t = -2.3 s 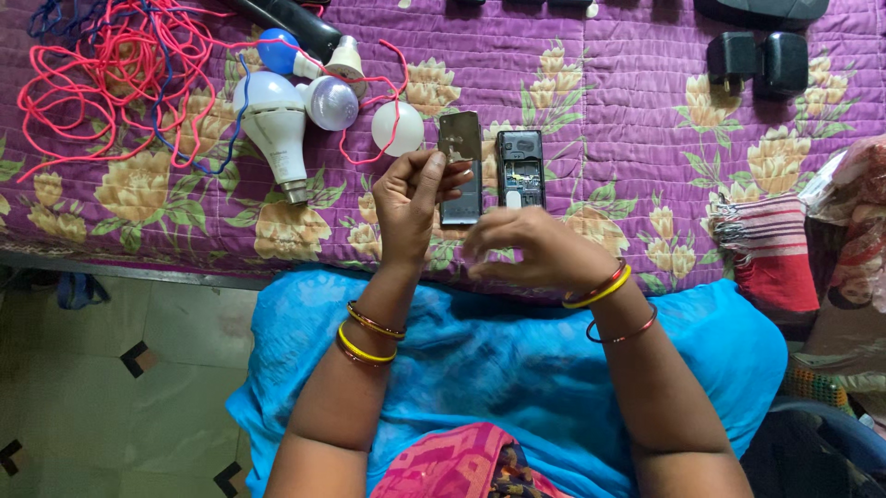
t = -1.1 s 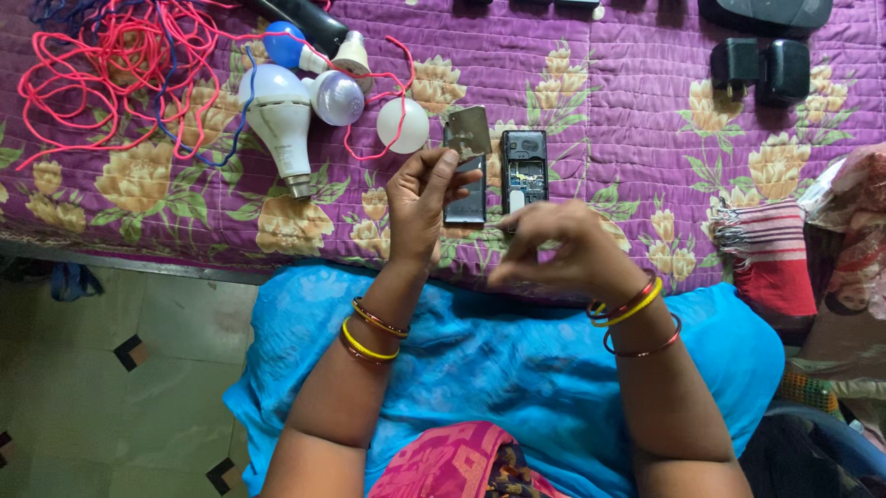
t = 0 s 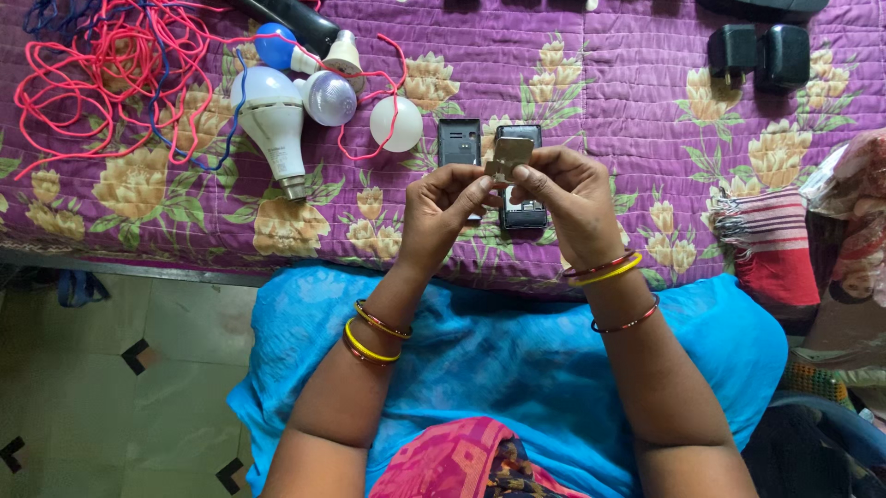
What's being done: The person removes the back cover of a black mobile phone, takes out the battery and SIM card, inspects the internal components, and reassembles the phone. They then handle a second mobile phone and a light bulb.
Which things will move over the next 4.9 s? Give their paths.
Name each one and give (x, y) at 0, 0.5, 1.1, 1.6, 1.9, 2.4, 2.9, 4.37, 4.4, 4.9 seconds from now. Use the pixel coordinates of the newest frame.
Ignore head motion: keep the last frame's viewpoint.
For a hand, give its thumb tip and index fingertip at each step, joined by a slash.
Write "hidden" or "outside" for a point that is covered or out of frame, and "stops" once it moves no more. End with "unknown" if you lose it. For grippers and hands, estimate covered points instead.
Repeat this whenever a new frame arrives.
flat silver phone battery: (511, 158) (508, 159) (496, 168) (497, 169) (495, 173) (503, 168) (509, 155) (526, 186) stops
left hand: (484, 182)/(489, 176) (485, 185)/(479, 165) (482, 182)/(472, 154) (480, 184)/(472, 159) (477, 184)/(472, 157) (479, 178)/(477, 163) (475, 181)/(474, 159) (491, 190)/(496, 173) stops
right hand: (525, 172)/(519, 162) (519, 176)/(520, 169) (498, 192)/(498, 189) (498, 194)/(498, 192) (495, 195)/(494, 193) (503, 189)/(503, 188) (523, 173)/(517, 164) (545, 202)/(530, 181) (545, 201)/(529, 180) (535, 201)/(526, 189)

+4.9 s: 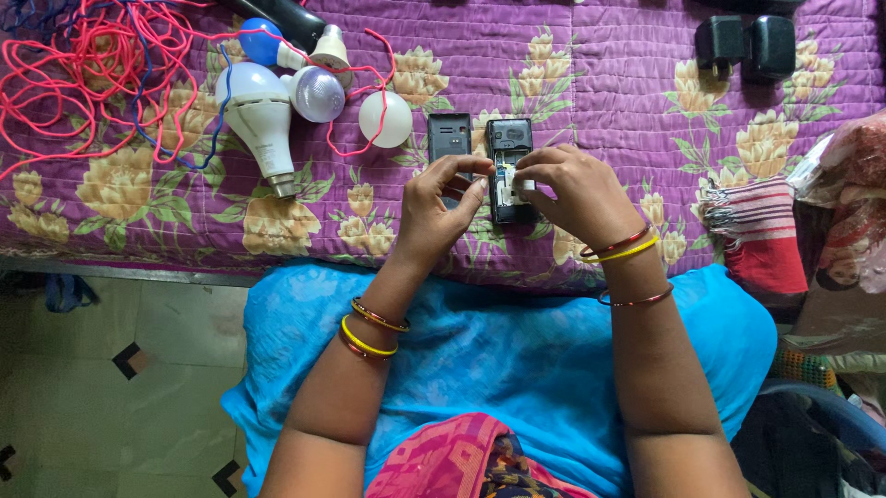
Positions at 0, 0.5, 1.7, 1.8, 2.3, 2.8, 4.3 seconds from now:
black phone back cover: (448, 145) (448, 145) (448, 145) (448, 145) (449, 158) (462, 152) (592, 141)
left hand: (482, 183)/(487, 165) (487, 193)/(493, 174) (491, 219)/(524, 188) (488, 217)/(523, 182) (461, 203)/(448, 151) (468, 202)/(445, 121) (478, 179)/(488, 165)
right hand: (527, 195)/(518, 182) (522, 192)/(512, 182) (555, 177)/(533, 186) (562, 170)/(538, 176) (544, 175)/(521, 180) (523, 178)/(505, 170) (539, 153)/(619, 66)

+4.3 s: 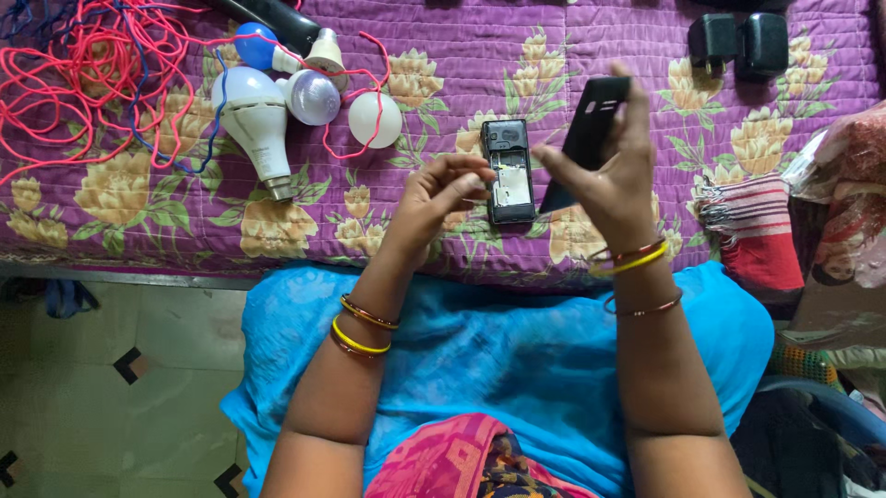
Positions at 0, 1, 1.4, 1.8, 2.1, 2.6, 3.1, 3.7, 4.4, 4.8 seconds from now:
black phone back cover: (584, 141) (558, 177) (541, 170) (510, 176) stops
left hand: (475, 181)/(485, 167) (463, 172)/(468, 160) (463, 174)/(468, 160) (479, 192)/(482, 165) (490, 206)/(489, 166) (494, 215)/(490, 172) (487, 226)/(492, 177) (490, 231)/(497, 181) (507, 227)/(493, 182) (514, 212)/(495, 177)
right hand: (534, 154)/(611, 68) (557, 234)/(543, 134) (535, 233)/(532, 111) (512, 235)/(498, 127) (504, 231)/(499, 126) (505, 230)/(501, 127) (532, 224)/(515, 138) (538, 221)/(517, 172) (536, 219)/(519, 173) (521, 186)/(524, 132)

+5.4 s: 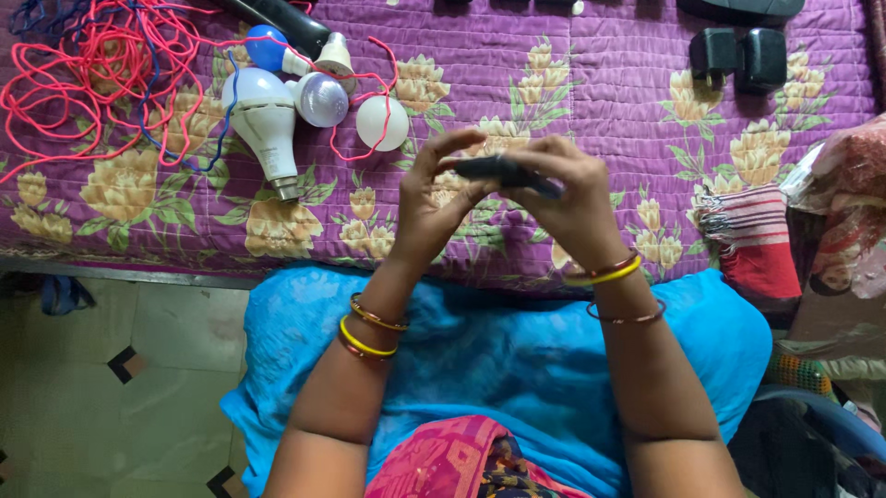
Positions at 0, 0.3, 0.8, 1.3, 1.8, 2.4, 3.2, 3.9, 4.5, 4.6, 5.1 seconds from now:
black keypad mobile phone: (504, 173) (501, 189) (504, 191) (509, 187) (512, 166) (528, 156) (511, 166) (494, 150) (497, 155) (475, 163) (449, 166)
left hand: (496, 188)/(476, 142) (494, 196)/(490, 170) (487, 201)/(482, 178) (486, 191)/(476, 171) (460, 157)/(470, 155) (478, 177)/(483, 149) (473, 175)/(462, 121) (442, 152)/(435, 129) (451, 155)/(450, 123) (438, 152)/(446, 118) (454, 156)/(437, 118)
right hand: (509, 191)/(510, 160) (500, 205)/(495, 175) (512, 205)/(513, 181) (524, 205)/(523, 172) (549, 184)/(552, 147) (573, 153)/(573, 132) (557, 144)/(548, 133) (531, 169)/(533, 141) (524, 174)/(533, 149) (495, 197)/(503, 167) (473, 206)/(490, 162)

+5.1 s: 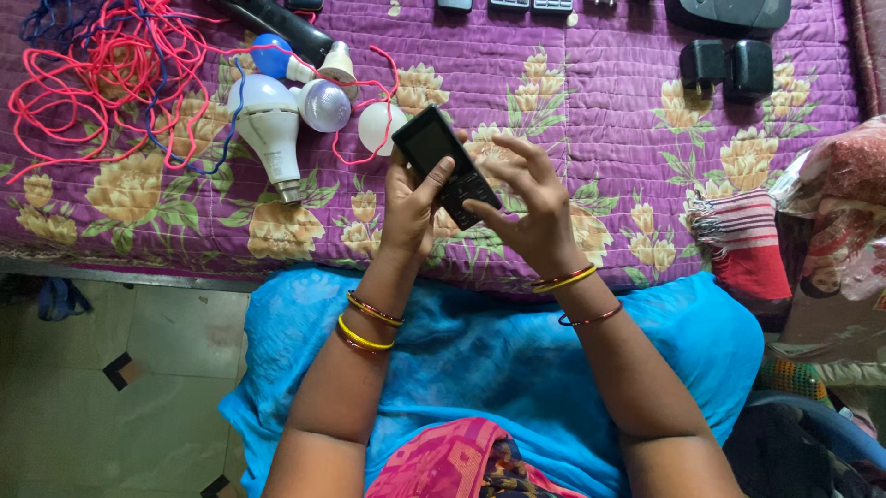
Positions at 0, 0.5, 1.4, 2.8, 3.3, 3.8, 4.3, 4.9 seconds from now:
black keypad mobile phone: (446, 167) (437, 177) (425, 79) outside stops
blue mobile phone with green trim: hidden outside outside outside outside outside outside (500, 170)
left hand: (450, 159)/(434, 123) (387, 141)/(425, 129) (252, 159)/(242, 135) (178, 149)/(175, 138) (184, 147)/(184, 138) (194, 151)/(191, 141) (195, 153)/(192, 141) (421, 175)/(414, 152)
right hand: (469, 206)/(484, 164) (463, 216)/(456, 214) (438, 131)/(422, 105) (327, 31)/outside (305, 24)/(314, 9) (302, 26)/(304, 16) (355, 30)/(369, 12) (500, 195)/(508, 173)

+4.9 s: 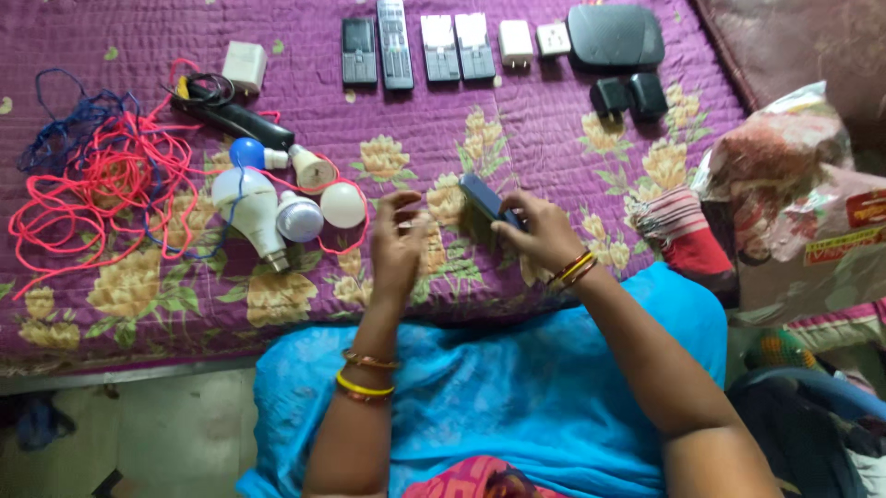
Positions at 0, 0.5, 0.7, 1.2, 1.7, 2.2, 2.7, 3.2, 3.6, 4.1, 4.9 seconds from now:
blue mobile phone with green trim: (491, 203) (495, 214) (502, 216) (520, 234) (527, 263) (529, 252) (523, 261) (519, 259) (517, 255) (519, 263) (523, 218)
left hand: (417, 214)/(409, 193) (484, 222)/(463, 177) (494, 225)/(473, 176) (514, 250)/(489, 200) (533, 296)/(501, 217) (536, 287)/(499, 214) (537, 293)/(501, 221) (538, 291)/(491, 226) (527, 286)/(492, 222) (513, 267)/(495, 235) (473, 210)/(485, 200)
right hand: (494, 226)/(499, 204) (510, 250)/(504, 222) (513, 253)/(506, 215) (506, 268)/(496, 237) (508, 291)/(500, 256) (510, 276)/(503, 245) (505, 283)/(500, 259) (500, 273)/(503, 266) (501, 279)/(498, 250) (498, 273)/(502, 265) (528, 248)/(529, 210)

